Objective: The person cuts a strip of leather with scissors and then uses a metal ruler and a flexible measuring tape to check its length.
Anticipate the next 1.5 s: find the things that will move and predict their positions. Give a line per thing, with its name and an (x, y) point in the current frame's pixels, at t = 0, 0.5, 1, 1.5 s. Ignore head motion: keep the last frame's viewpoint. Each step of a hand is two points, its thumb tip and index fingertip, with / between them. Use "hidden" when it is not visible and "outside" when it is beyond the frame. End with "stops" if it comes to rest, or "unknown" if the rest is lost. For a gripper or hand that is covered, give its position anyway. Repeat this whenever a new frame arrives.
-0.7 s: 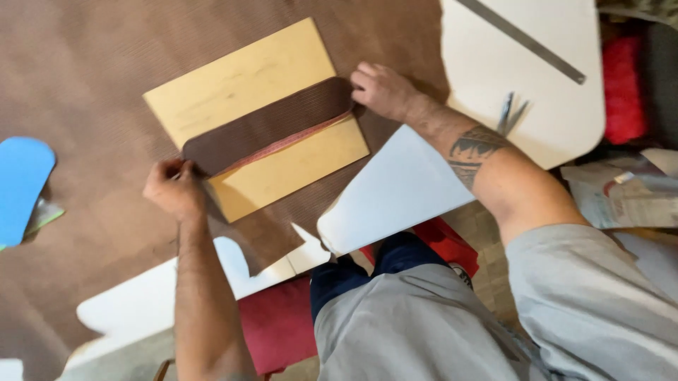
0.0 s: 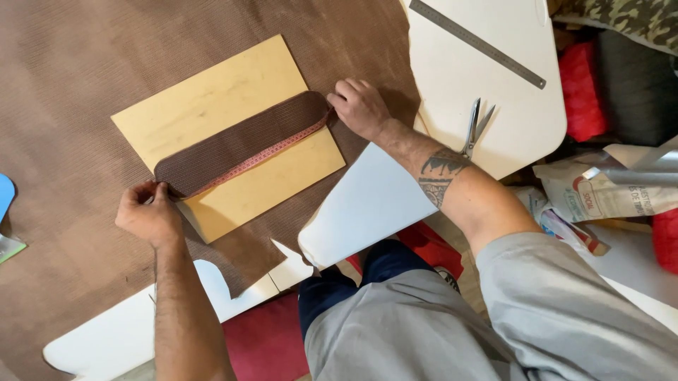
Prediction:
right hand: (338, 99)/(332, 97) (341, 107)/(336, 90) (352, 109)/(343, 104) (348, 101)/(339, 99)

